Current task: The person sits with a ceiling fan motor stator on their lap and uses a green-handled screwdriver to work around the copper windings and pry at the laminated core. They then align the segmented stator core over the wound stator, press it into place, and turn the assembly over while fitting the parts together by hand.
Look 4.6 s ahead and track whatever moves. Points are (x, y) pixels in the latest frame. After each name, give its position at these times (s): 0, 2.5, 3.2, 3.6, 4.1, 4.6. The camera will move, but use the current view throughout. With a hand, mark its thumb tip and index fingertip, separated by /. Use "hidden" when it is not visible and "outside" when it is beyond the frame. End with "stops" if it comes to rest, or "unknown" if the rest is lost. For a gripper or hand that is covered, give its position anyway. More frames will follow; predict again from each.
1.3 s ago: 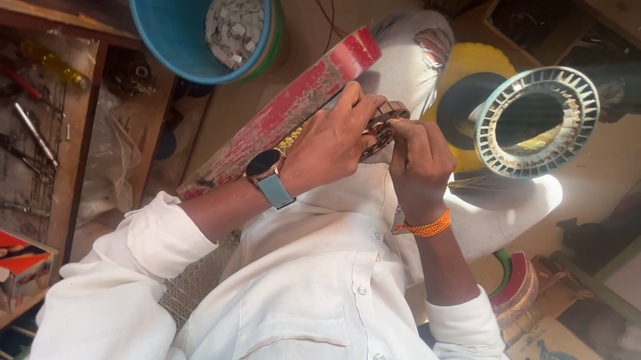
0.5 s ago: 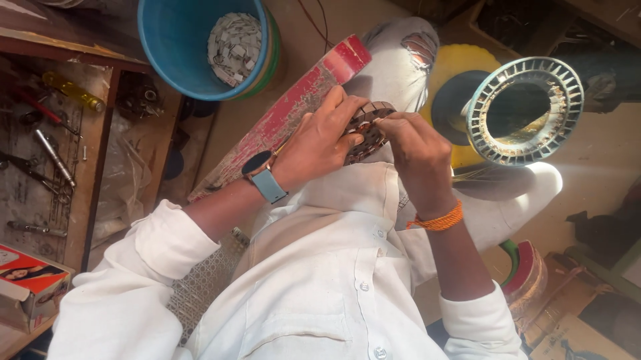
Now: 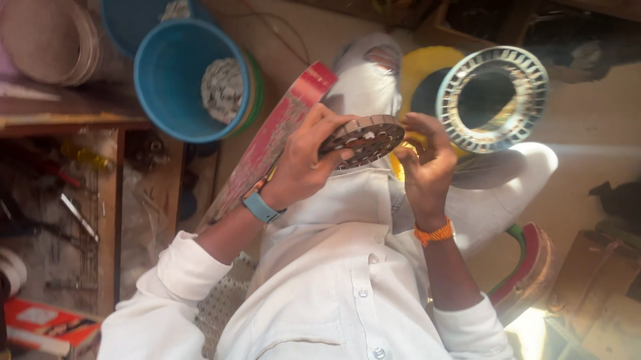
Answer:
round stator core with copper windings: (363, 141) (507, 91) (498, 122) (501, 122) (501, 126) (473, 148)
green-handled screwdriver: hidden outside (587, 155) (583, 144) (574, 156) (569, 229)
left hand: (347, 153)/(354, 119) (503, 108)/(522, 77) (494, 140)/(517, 105) (503, 139)/(522, 114) (503, 140)/(516, 119) (458, 167)/(505, 155)
right hand: (390, 148)/(409, 117) outside (581, 155)/(593, 141) (577, 143)/(587, 134) (559, 149)/(562, 143) (567, 223)/(565, 215)

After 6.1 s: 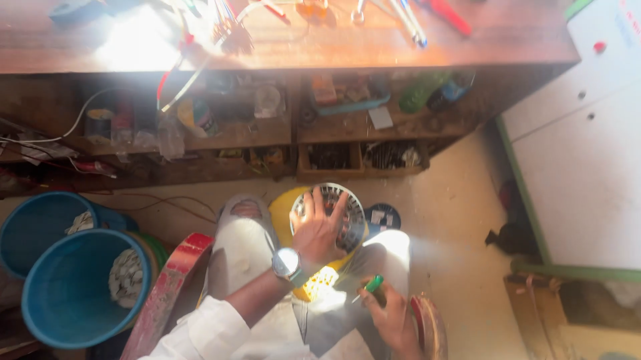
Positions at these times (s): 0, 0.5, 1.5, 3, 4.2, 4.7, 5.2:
round stator core with copper windings: (329, 215) (314, 224) (314, 224) (314, 224) (321, 217) stops
green-handled screwdriver: (370, 288) (383, 130) (394, 317) hidden hidden hidden hidden
left hand: (345, 257)/(345, 189) (248, 212)/(207, 165) (310, 249)/(302, 223) (213, 265)/(214, 268) (324, 251)/(325, 230) (315, 260)/(325, 239) (322, 256)/(323, 236)
right hand: (364, 292)/(365, 283) (394, 134)/(392, 134) (403, 305)/(400, 300) (328, 226)/(331, 222) (379, 205)/(387, 217) (381, 219)/(386, 225) (367, 258)/(371, 260)

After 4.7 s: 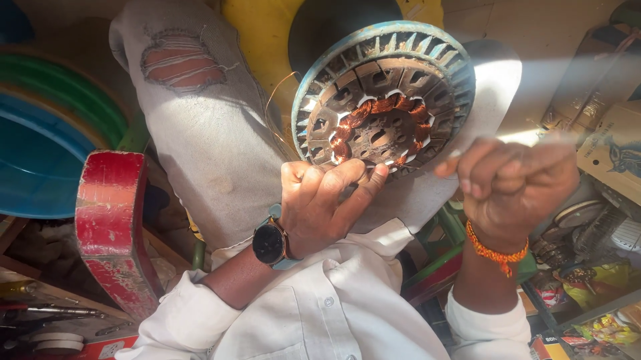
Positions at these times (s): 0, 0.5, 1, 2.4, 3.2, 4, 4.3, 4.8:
round stator core with copper windings: (380, 133) (380, 129) (379, 134) (360, 246) stops
left hand: (360, 191)/(381, 168) (372, 186)/(379, 165) (374, 189)/(379, 167) (347, 267)/(349, 272) (287, 284)/(282, 284) (305, 208)/(297, 176) (331, 217)/(317, 169) (285, 176)/(270, 127)
right hand: (516, 173)/(513, 164) (456, 223)/(458, 215) (514, 216)/(496, 205) (388, 326)/(387, 297) (323, 282)/(333, 289) (518, 269)/(496, 238) (434, 224)/(414, 195) (455, 202)/(440, 195)

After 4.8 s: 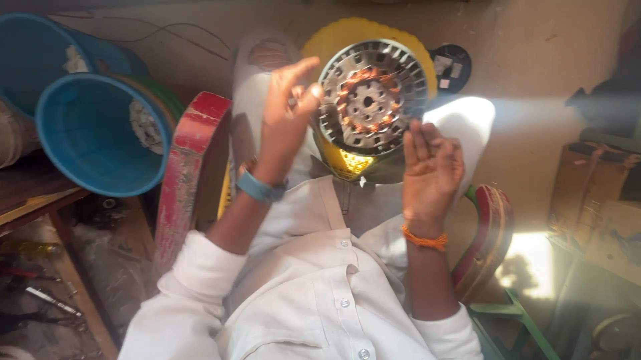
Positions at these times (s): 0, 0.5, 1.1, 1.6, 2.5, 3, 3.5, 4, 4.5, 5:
round stator core with copper windings: (369, 101) (369, 101) (369, 101) (369, 101) (375, 104) (402, 90) (397, 94) (352, 85) (342, 84) (344, 84)
left hand: (326, 81)/(323, 47) (341, 150)/(340, 112) (333, 163)/(339, 159) (317, 164)/(317, 165) (334, 106)/(335, 87) (360, 99)/(330, 72) (378, 98)/(341, 49) (343, 83)/(331, 18) (318, 76)/(320, 27) (326, 66)/(314, 38)
right hand: (455, 136)/(443, 135) (466, 140)/(451, 141) (344, 185)/(353, 179) (335, 178)/(342, 171) (467, 95)/(449, 89) (496, 102)/(474, 98) (461, 102)/(442, 98) (445, 119)/(426, 118) (421, 144)/(408, 147) (361, 159)/(343, 171)

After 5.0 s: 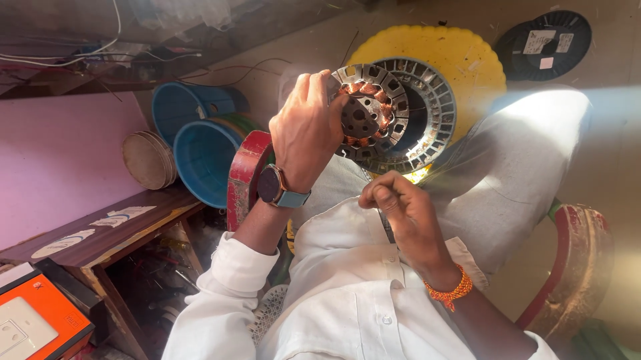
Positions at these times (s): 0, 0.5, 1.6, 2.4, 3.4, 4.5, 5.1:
round stator core with copper windings: (361, 113) (366, 111) (380, 110) (380, 96) (397, 83) (394, 91) (393, 97)
left hand: (344, 98)/(328, 75) (327, 91)/(328, 74) (331, 115)/(348, 101) (332, 80)/(352, 83) (363, 139)/(374, 124) (370, 132)/(366, 112) (365, 136)/(322, 80)
right hand: (380, 188)/(369, 198) (402, 180)/(393, 186) (400, 156)/(389, 157) (449, 163)/(436, 165) (389, 130)/(391, 132) (470, 128)/(469, 129) (418, 103)/(415, 112)

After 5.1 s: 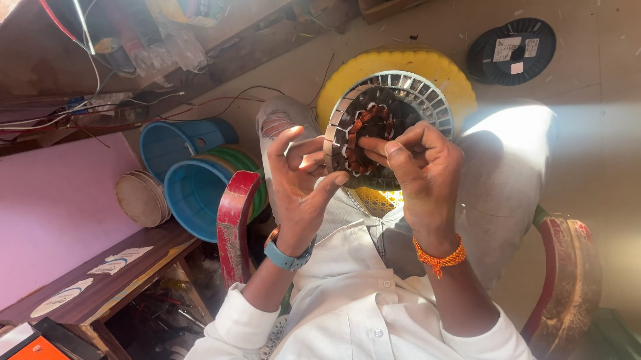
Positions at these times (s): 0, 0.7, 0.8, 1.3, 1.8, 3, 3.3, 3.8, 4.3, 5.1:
round stator core with copper windings: (369, 138) (367, 138) (367, 138) (368, 138) (369, 136) (408, 130) (405, 125) (397, 131) (400, 136) (369, 143)
left hand: (346, 177)/(298, 128) (354, 185)/(290, 137) (353, 184)/(290, 137) (355, 183)/(294, 139) (356, 183)/(296, 139) (381, 169)/(338, 121) (382, 156)/(339, 93) (386, 167)/(332, 102) (398, 178)/(333, 109) (349, 183)/(299, 118)
right hand: (392, 144)/(391, 151) (387, 142)/(390, 145) (387, 141)/(391, 144) (390, 140)/(393, 144) (387, 137)/(390, 139) (444, 124)/(445, 121) (450, 127)/(452, 115) (452, 134)/(457, 123) (449, 142)/(474, 113) (435, 153)/(453, 129)

